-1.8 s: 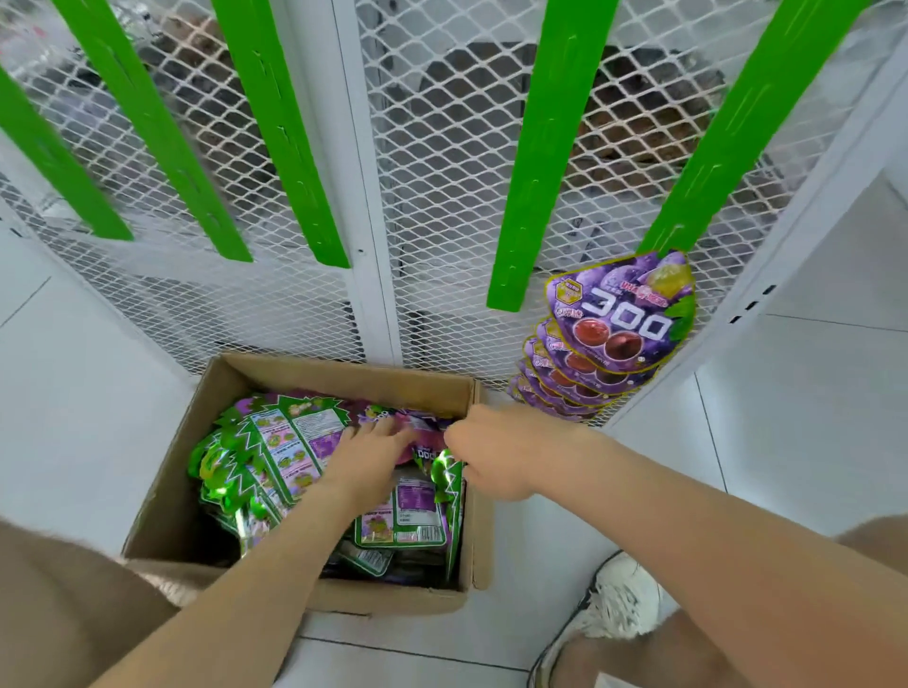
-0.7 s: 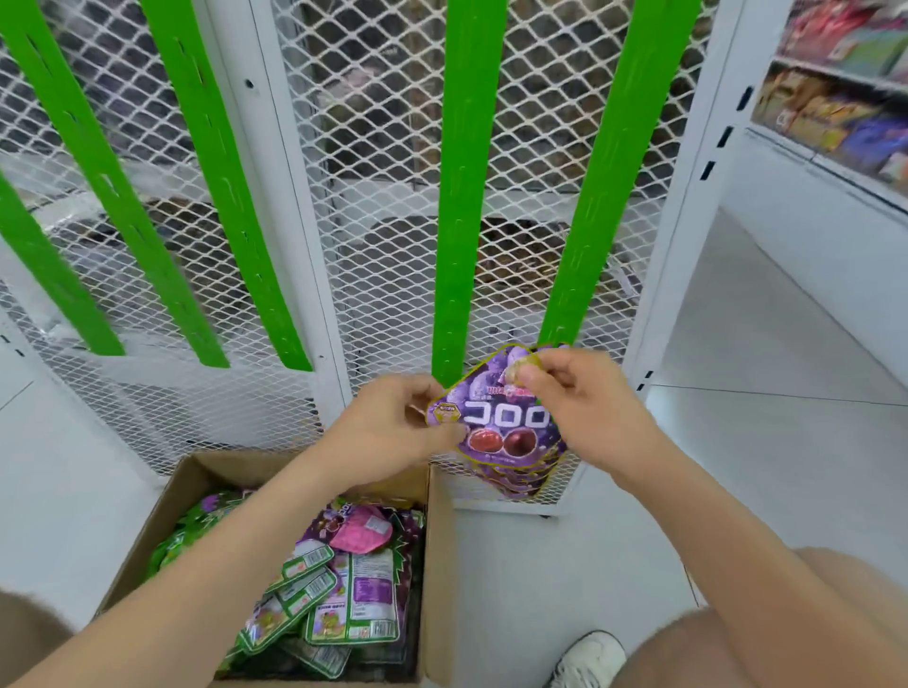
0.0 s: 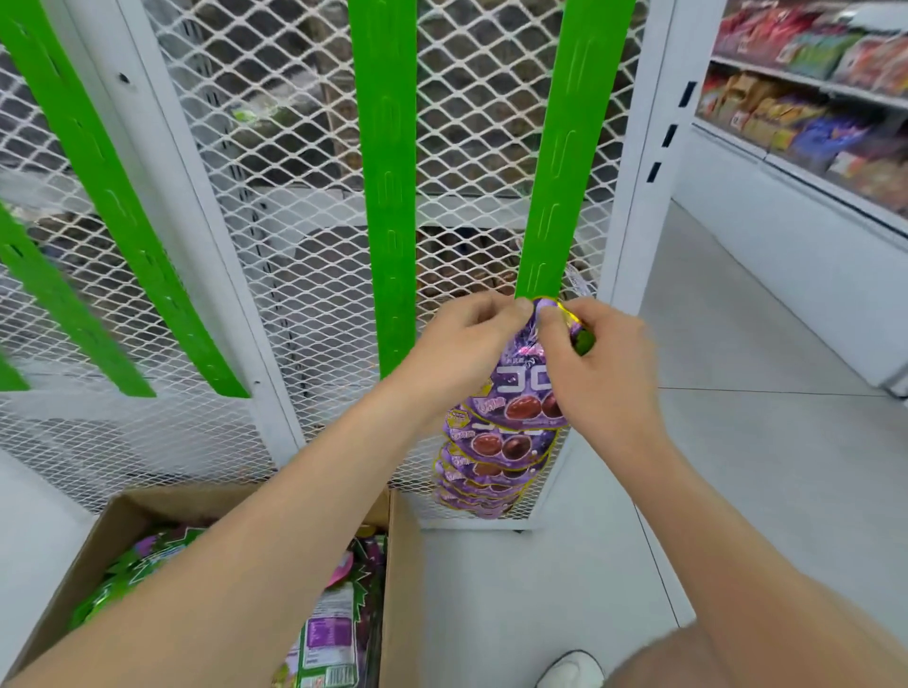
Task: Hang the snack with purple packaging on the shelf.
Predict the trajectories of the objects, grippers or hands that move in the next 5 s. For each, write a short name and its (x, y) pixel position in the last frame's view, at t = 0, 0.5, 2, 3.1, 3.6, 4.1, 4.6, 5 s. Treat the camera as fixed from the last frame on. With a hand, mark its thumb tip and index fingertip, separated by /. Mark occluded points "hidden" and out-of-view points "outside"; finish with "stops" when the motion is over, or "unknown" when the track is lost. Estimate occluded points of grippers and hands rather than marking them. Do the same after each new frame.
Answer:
purple grape gummy pouch: (528, 372) (511, 408) (486, 413) stops
purple grape gummy pouch: (340, 567) (340, 567) (349, 557) (531, 336) (523, 350) (508, 371) (498, 364) (498, 364)
left hand: (527, 305)/(531, 329) (492, 310)/(505, 328) (365, 509)/(360, 494) (529, 277)/(541, 285) (519, 288)/(533, 295) (508, 283)/(526, 294) (336, 494)/(335, 501) (313, 553)/(321, 530)
right hand: (548, 299)/(555, 341) (522, 331)/(549, 384) (372, 533)/(394, 526) (565, 253)/(550, 284) (559, 266)/(559, 309) (543, 291)/(540, 323) (383, 530)/(381, 533) (384, 544)/(387, 541)

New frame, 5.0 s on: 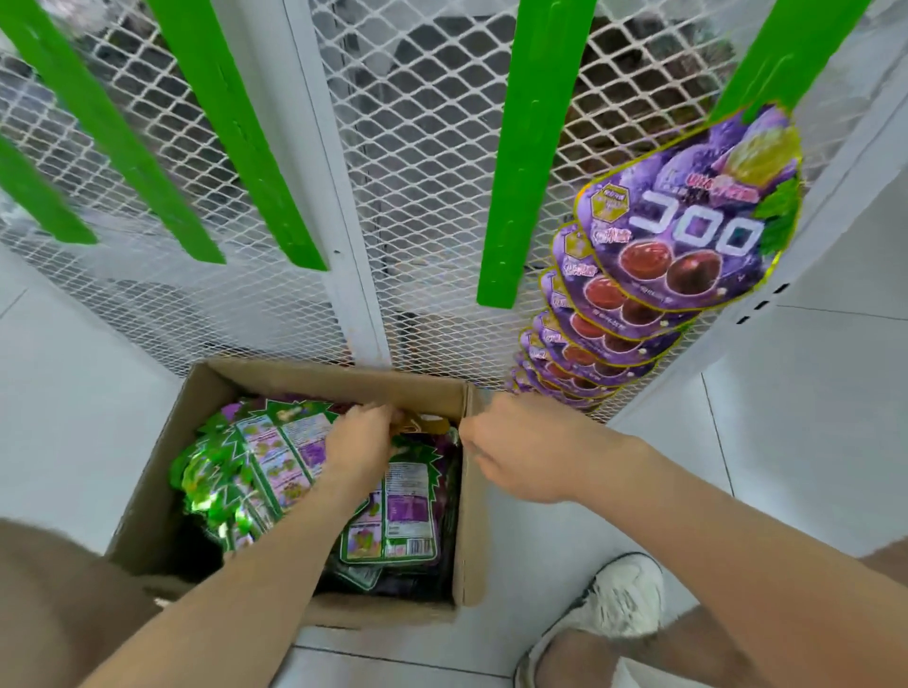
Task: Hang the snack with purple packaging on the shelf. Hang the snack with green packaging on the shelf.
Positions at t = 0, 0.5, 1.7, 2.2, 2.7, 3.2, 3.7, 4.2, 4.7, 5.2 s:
purple grape-cluster candy pouch: (423, 424) (456, 409) (795, 123) (764, 154) (699, 168) (725, 161) stops
green cartoon snack bag: hidden hidden hidden hidden hidden hidden hidden (439, 503) (447, 520) (408, 438)
bunch of green snack bags: (270, 468) (270, 468) (270, 468) (270, 468) (270, 468) (255, 479) (264, 477) (258, 511) (277, 501) (292, 512)
left hand: (388, 436)/(395, 416) (451, 373)/(445, 386) outside outside (612, 158)/(641, 87) (346, 503)/(347, 496) (317, 506)/(321, 470) (303, 559)/(313, 511) (297, 570)/(330, 500) (313, 607)/(327, 532)
right hand: (477, 442)/(478, 439) (476, 384)/(486, 385) outside outside (757, 167)/(786, 136) (452, 471)/(447, 480) (457, 531)/(457, 528) (463, 526)/(446, 510) (482, 497)/(491, 519) (454, 436)/(457, 433)

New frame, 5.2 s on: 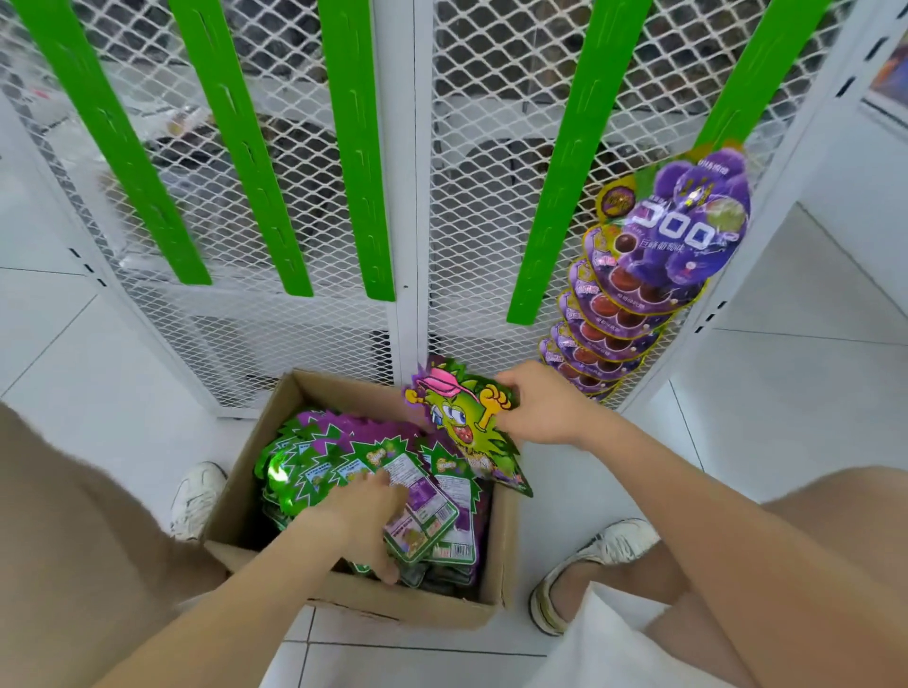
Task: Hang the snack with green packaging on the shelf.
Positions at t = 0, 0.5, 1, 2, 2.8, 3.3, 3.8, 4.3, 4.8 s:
green cartoon snack bag: (468, 423) (521, 444) (588, 388) (665, 344) (642, 403) (521, 405) (504, 409) (498, 405) (510, 432)
bunch of green snack bags: (366, 496) (369, 494) (403, 511) stops
open cardboard box: (369, 499) (369, 499) (407, 517) (423, 508) stops
left hand: (390, 573)/(390, 517) (406, 562)/(396, 566) (470, 367)/(479, 357) (526, 274)/(476, 240) (513, 329)/(495, 316) (504, 338)/(465, 363) (501, 334)/(482, 355) (496, 329)/(465, 359) (508, 338)/(492, 375)
right hand: (504, 418)/(505, 417) (515, 387)/(523, 389) (584, 359)/(560, 320) (567, 336)/(596, 328) (542, 337)/(550, 325) (509, 378)/(496, 382) (506, 354)/(520, 384) (502, 352)/(516, 379) (494, 403)/(505, 415)

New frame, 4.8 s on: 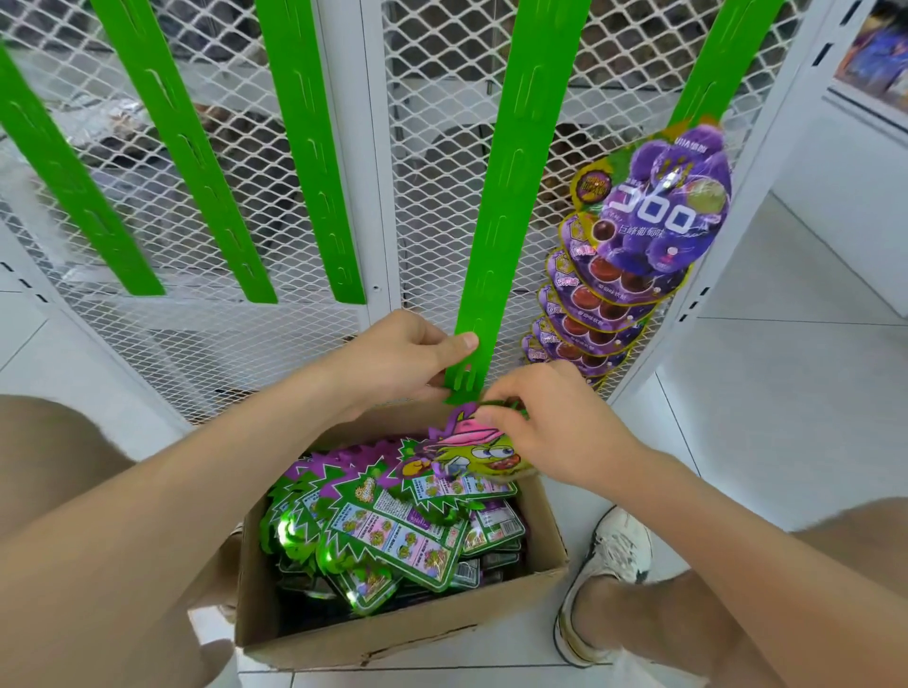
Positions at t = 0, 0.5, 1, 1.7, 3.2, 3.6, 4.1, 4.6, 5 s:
green cartoon snack bag: (475, 448) (478, 421) (502, 437) (487, 445) (455, 337) stops
green cartoon snack bag: hidden (465, 489) hidden hidden (441, 462) (489, 361) (512, 376) (496, 375) (497, 385)
left hand: (484, 336)/(469, 378) (483, 334)/(455, 360) (482, 358)/(485, 379) (473, 379)/(468, 390) (488, 315)/(484, 318) (493, 275)/(486, 300) (481, 260)/(471, 299) (477, 266)/(440, 302) (481, 268)/(486, 285)
right hand: (472, 408)/(485, 420) (498, 346)/(510, 367) (505, 339)/(522, 372) (494, 372)/(512, 395) (469, 419)/(489, 419) (517, 328)/(517, 326) (498, 306)/(516, 314) (499, 308)/(491, 312) (503, 302)/(528, 336)

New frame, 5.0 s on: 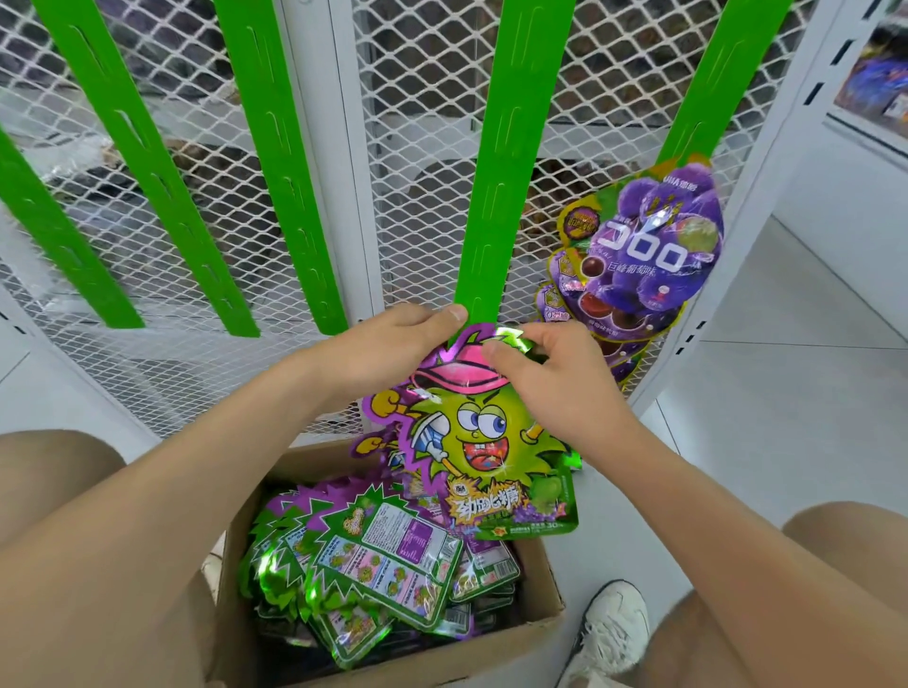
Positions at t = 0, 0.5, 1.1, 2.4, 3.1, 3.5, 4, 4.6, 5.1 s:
green cartoon snack bag: (480, 433) (480, 447) (454, 377) (423, 388) stops
green cartoon snack bag: hidden hidden (464, 544) (394, 480) (419, 431) (509, 370) (500, 347) (489, 341) (471, 361)
left hand: (465, 308)/(471, 323) (469, 310)/(460, 328) (433, 347)/(438, 322) (351, 429)/(357, 405) (450, 366)/(432, 352) (425, 313)/(447, 271) (493, 268)/(510, 269) (477, 257)/(483, 285) (465, 276)/(479, 301)
right hand: (488, 342)/(514, 377) (488, 350)/(521, 384) (450, 488)/(443, 479) (445, 491)/(445, 493) (451, 380)/(488, 383) (511, 320)/(528, 331) (516, 308)/(502, 291) (505, 270)/(501, 273) (484, 279)/(513, 261)

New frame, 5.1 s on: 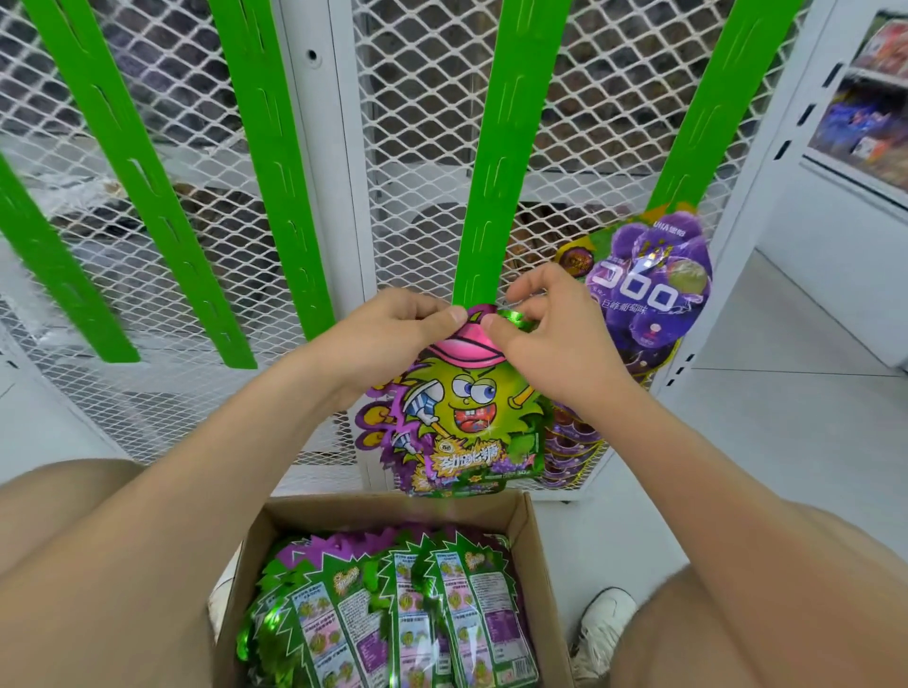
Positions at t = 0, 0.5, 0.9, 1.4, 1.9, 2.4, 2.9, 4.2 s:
green cartoon snack bag: (468, 400) (448, 392) stops
green cartoon snack bag: hidden hidden (467, 596) (452, 546) (448, 467) (484, 381) (513, 348) (502, 369)
left hand: (461, 314)/(475, 337) (431, 367)/(445, 315) (394, 538)/(394, 538) (387, 536)/(372, 532) (377, 419)/(384, 431) (459, 313)/(470, 294) (508, 274)/(502, 283) (468, 258)/(491, 288)
right hand: (480, 316)/(508, 300) (485, 373)/(489, 369) (431, 582)/(451, 573) (456, 573)/(440, 517) (474, 438)/(485, 441) (511, 322)/(510, 312) (543, 252)/(550, 270) (521, 265)/(540, 303)

